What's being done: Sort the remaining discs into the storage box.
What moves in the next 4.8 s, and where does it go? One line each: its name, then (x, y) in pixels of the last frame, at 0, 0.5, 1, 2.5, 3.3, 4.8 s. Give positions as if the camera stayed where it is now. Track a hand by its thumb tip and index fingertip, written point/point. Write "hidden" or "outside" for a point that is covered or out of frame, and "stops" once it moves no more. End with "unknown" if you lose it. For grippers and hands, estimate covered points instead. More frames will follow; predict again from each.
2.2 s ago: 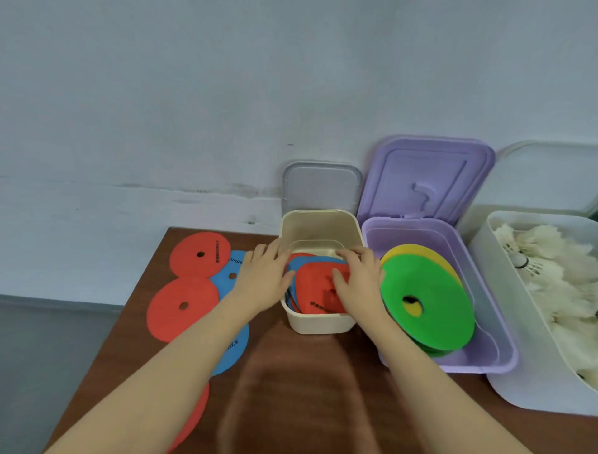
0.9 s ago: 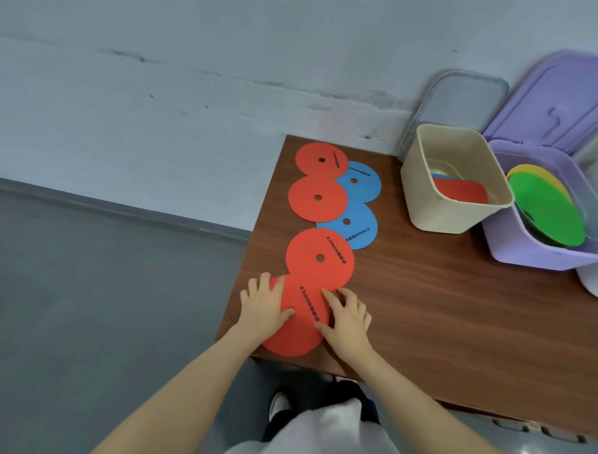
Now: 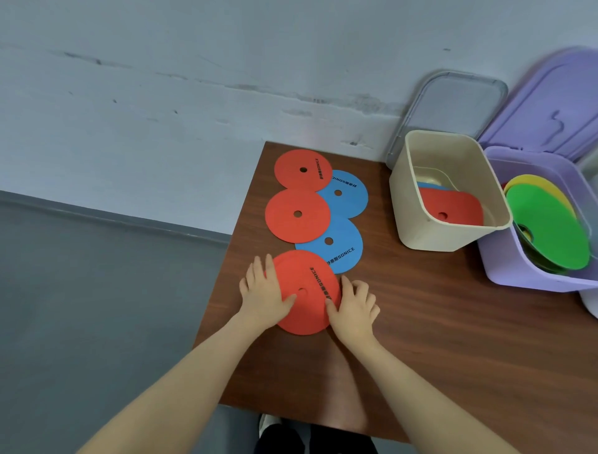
red flat disc: (303, 292) (304, 300) (317, 254) (317, 257) (449, 184) (443, 204)
red flat disc: (301, 288) (302, 296) (315, 251) (315, 253) (452, 180) hidden
red flat disc: (298, 214) (298, 214) (298, 214) (309, 245) (457, 176) hidden
left hand: (296, 292)/(266, 252) (286, 313)/(278, 267) (289, 260)/(284, 220) (294, 245)/(286, 216) (426, 165)/(433, 124) (307, 243)/(304, 216)
right hand: (328, 298)/(343, 276) (328, 314)/(332, 288) (346, 257)/(349, 236) (344, 248)/(343, 229) (502, 175)/(511, 152) (341, 244)/(361, 228)

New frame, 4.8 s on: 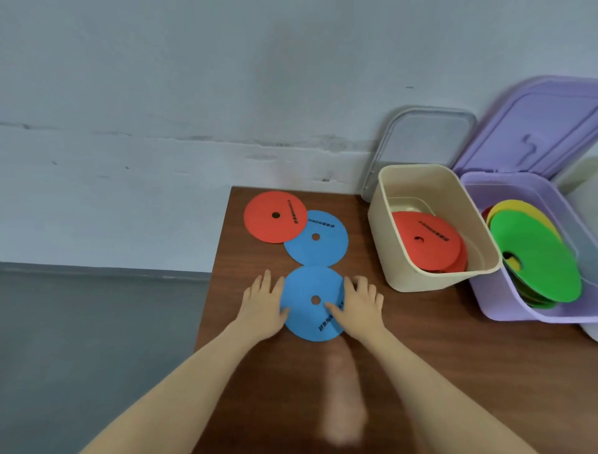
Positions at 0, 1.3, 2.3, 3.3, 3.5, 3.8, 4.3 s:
red flat disc: (276, 216) (272, 199) (311, 229) (314, 279) (319, 278) (324, 260) (422, 171)
blue flat disc: (315, 301) (290, 222) (307, 259) (308, 321) (314, 323) (330, 306) (423, 223)
blue flat disc: (317, 238) (319, 241) (307, 247) (315, 273) (320, 270) (325, 251) (424, 160)
left hand: (289, 304)/(282, 271) (272, 219)/(257, 198) (286, 248)/(286, 229) (292, 314)/(288, 273) (301, 317)/(296, 272) (313, 300)/(295, 253) (397, 209)/(389, 163)
right hand: (326, 300)/(345, 275) (324, 240)/(342, 226) (321, 254)/(339, 236) (332, 318)/(341, 296) (338, 317)/(340, 294) (354, 294)/(355, 269) (463, 209)/(469, 180)

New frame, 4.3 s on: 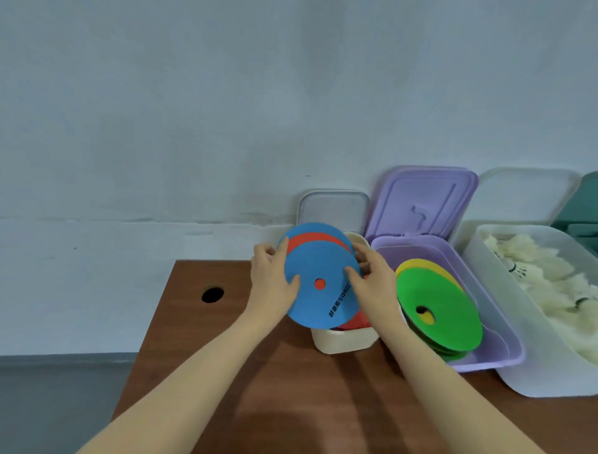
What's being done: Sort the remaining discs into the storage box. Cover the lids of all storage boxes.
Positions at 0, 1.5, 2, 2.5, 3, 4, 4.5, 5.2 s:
red flat disc: (316, 240) (326, 285) (326, 285) (326, 285) hidden hidden hidden hidden
blue flat disc: (320, 284) (336, 317) (336, 317) (336, 317) (336, 317) hidden hidden hidden
blue flat disc: (316, 231) (325, 279) (325, 279) (325, 279) hidden hidden hidden hidden
small light grey lid: (334, 212) (334, 212) (332, 217) (337, 218) (337, 262) (334, 288) (335, 287) (330, 294)
left hand: (297, 273)/(285, 235) (320, 226)/(305, 199) (314, 212)/(303, 189) (317, 212)/(308, 190) (330, 289)/(318, 260) (323, 356)/(319, 349) (320, 328)/(310, 318) (313, 280)/(299, 255)
right hand: (348, 270)/(348, 246) (360, 223)/(370, 193) (358, 229)/(364, 199) (365, 221)/(370, 196) (364, 288)/(358, 266) (366, 334)/(360, 330) (362, 331)/(360, 322) (340, 277)/(339, 255)

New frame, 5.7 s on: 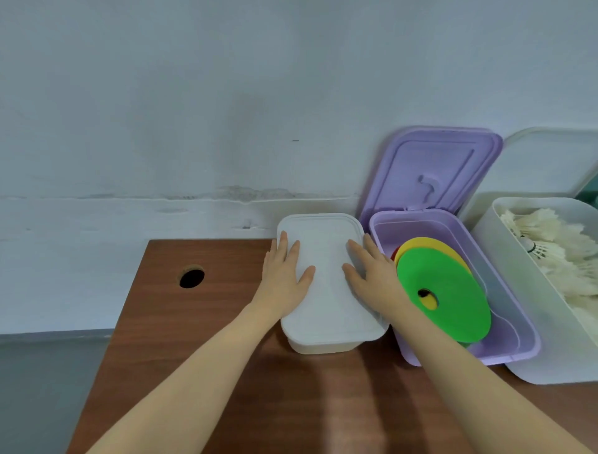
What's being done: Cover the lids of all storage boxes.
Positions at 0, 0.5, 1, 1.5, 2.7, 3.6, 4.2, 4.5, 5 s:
left hand: (311, 264)/(295, 237) (317, 267)/(299, 237) (309, 265)/(294, 237) (306, 265)/(287, 240) (316, 289)/(280, 256) (311, 288)/(282, 258) (335, 265)/(321, 232) (410, 229)/(386, 197) (428, 166)/(404, 127)
right hand: (345, 264)/(350, 240) (354, 270)/(355, 252) (347, 271)/(350, 244) (346, 271)/(349, 248) (354, 288)/(365, 258) (354, 293)/(357, 263) (388, 271)/(389, 244) (451, 226)/(453, 198) (469, 183)/(492, 143)

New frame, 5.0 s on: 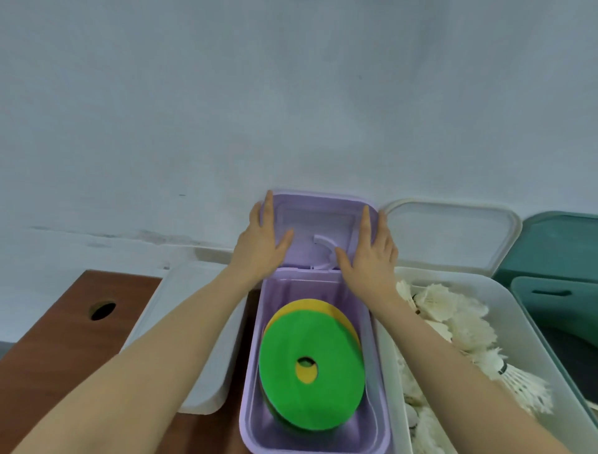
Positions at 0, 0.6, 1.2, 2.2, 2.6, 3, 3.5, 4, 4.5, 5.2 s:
purple lid with handle: (320, 231) (317, 232) (303, 309) (305, 351) (308, 355) (309, 354) (312, 359) (310, 357) (300, 360) (309, 362)
left hand: (293, 229)/(268, 190) (267, 221)/(252, 187) (242, 341)/(235, 295) outside/(270, 420) outside/(266, 419) outside/(264, 417) outside/(270, 432) outside/(266, 411) (262, 447)/(264, 393) (385, 293)/(381, 251)
right hand: (337, 249)/(364, 211) (340, 234)/(368, 195) (335, 365)/(351, 311) outside/(331, 416) outside/(324, 424) outside/(335, 424) outside/(342, 441) outside/(334, 442) outside/(321, 419) (470, 313)/(476, 282)

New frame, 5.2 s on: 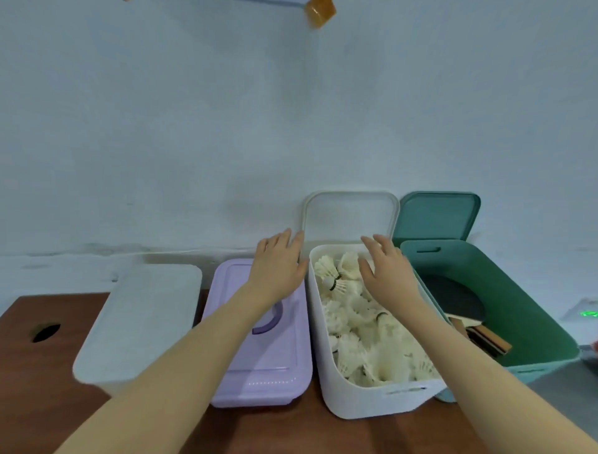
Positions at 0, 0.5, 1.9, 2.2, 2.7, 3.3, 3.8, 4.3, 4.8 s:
large white lid: (350, 219) (353, 216) (365, 222) (382, 258) (391, 306) (388, 310) (385, 313) (378, 311) (377, 310)
left hand: (306, 253)/(301, 225) (334, 216)/(316, 188) (330, 218)/(314, 199) (351, 275)/(331, 260) (399, 391)/(350, 331) (375, 386)/(356, 340) (371, 387)/(353, 342) (366, 388)/(337, 344) (365, 390)/(349, 354)
right hand: (362, 258)/(365, 238) (374, 223)/(394, 194) (410, 223)/(420, 201) (431, 267)/(436, 257) (448, 365)/(443, 344) (455, 375)/(443, 360) (448, 381)/(438, 361) (435, 385)/(426, 363) (444, 382)/(437, 362)

